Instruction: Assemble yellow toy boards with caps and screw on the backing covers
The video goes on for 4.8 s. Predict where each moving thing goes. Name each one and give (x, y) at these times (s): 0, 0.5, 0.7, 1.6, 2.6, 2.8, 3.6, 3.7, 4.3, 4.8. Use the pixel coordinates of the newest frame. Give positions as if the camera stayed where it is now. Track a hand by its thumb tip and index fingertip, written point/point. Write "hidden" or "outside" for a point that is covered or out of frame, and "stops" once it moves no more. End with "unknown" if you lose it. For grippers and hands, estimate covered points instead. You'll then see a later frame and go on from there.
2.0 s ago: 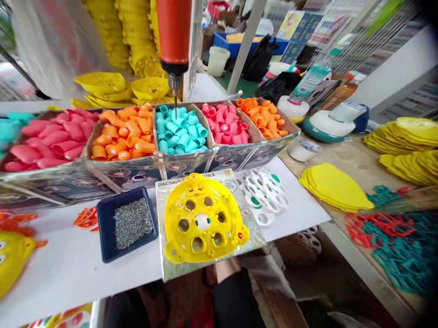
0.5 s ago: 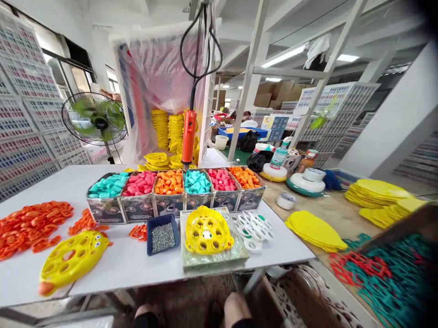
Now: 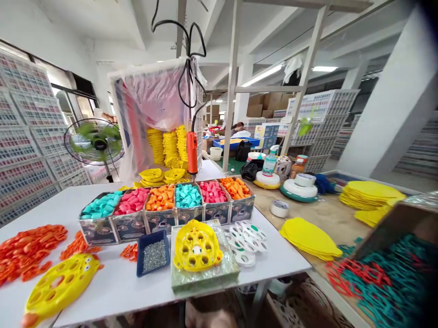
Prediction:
orange cap: hidden hidden hidden hidden (193, 245) (179, 262) (213, 233) (206, 231) (203, 231) (200, 231)
pink cap: hidden hidden hidden hidden (173, 262) (167, 268) (190, 285) (184, 282) (173, 268) (176, 260)
right hand: (206, 313)/(201, 310) (255, 294)/(249, 286) (239, 273)/(233, 259) (230, 191)/(228, 186) (192, 246)/(190, 237) (176, 270)/(175, 254) (213, 236)/(207, 229) (207, 233)/(201, 227) (210, 233)/(206, 226) (213, 227)/(210, 221)

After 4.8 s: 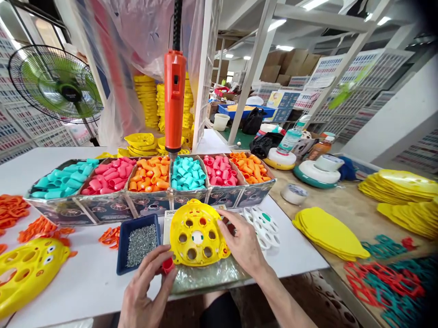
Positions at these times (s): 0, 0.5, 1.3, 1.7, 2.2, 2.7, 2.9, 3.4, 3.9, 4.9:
pink cap: (168, 265) (184, 269) (187, 263) (190, 224) stops
teal cap: hidden hidden hidden hidden hidden hidden hidden hidden (184, 186) (182, 239)
orange cap: hidden hidden hidden hidden hidden hidden hidden hidden (148, 191) (159, 271)
left hand: (172, 270)/(174, 256) (181, 275)/(176, 253) (181, 270)/(181, 260) (177, 262)/(169, 244) (177, 262)/(170, 244) (162, 220)/(165, 212) (162, 192)/(164, 185) (157, 187)/(168, 185) (156, 185)/(162, 184) (162, 275)/(162, 263)
right hand: (220, 220)/(215, 211) (207, 272)/(204, 253) (188, 269)/(182, 253) (192, 227)/(184, 223) (197, 223)/(184, 215) (216, 186)/(210, 185) (202, 178)/(195, 169) (182, 173)/(178, 170) (186, 191)/(177, 185) (183, 245)/(177, 240)

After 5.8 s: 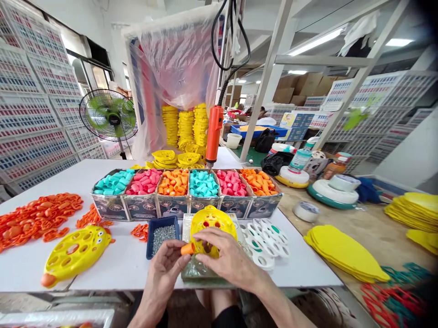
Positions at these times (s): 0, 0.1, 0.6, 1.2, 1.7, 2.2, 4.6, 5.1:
orange cap: (187, 249) (192, 252) (220, 239) (207, 248) stops
left hand: (189, 254)/(186, 248) (191, 256)/(189, 250) (196, 277)/(196, 270) (188, 288)/(189, 286) (135, 212)/(139, 211) (121, 185)/(124, 179) unknown
right hand: (199, 253)/(191, 237) (196, 260)/(190, 245) (215, 245)/(210, 237) (209, 248)/(203, 244) (173, 190)/(169, 185) (150, 181)/(147, 179) (218, 248)/(221, 243) (221, 249)/(220, 247)

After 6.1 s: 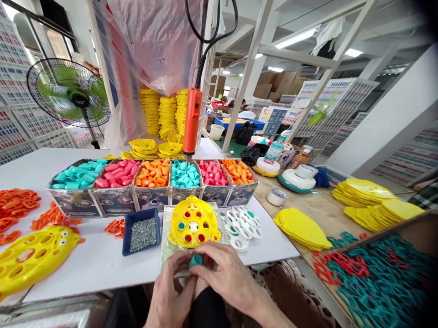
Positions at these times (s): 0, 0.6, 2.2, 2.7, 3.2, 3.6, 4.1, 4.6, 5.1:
teal cap: (196, 261) (206, 225) stops
bunch of red and teal plastic frames: hidden hidden hidden (399, 272) (239, 276) (206, 277) (198, 288) (190, 295) (183, 301)
left hand: (190, 273)/(189, 256) (181, 273)/(176, 257) unknown
right hand: (192, 265)/(193, 256) (214, 225)/(205, 218) (364, 267)/(369, 272) (405, 256)/(396, 260) (247, 275)/(235, 267) (214, 271)/(206, 275) (208, 274)/(208, 285) (203, 280)/(201, 291) (199, 298)/(194, 274)

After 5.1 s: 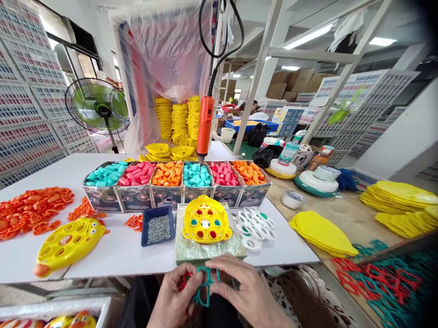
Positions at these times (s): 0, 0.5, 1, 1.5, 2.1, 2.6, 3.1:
teal plastic frame: (210, 275) (207, 230) (205, 233) stops
left hand: (203, 271)/(198, 285) (198, 263)/(196, 277) (201, 266)/(199, 283) (205, 271)/(203, 288) stops
right hand: (211, 283)/(206, 263) (208, 235)/(205, 223) (208, 232)/(203, 228) (207, 232)/(200, 230) (207, 232)/(201, 227) (208, 229)/(202, 228) (210, 226)/(202, 225)

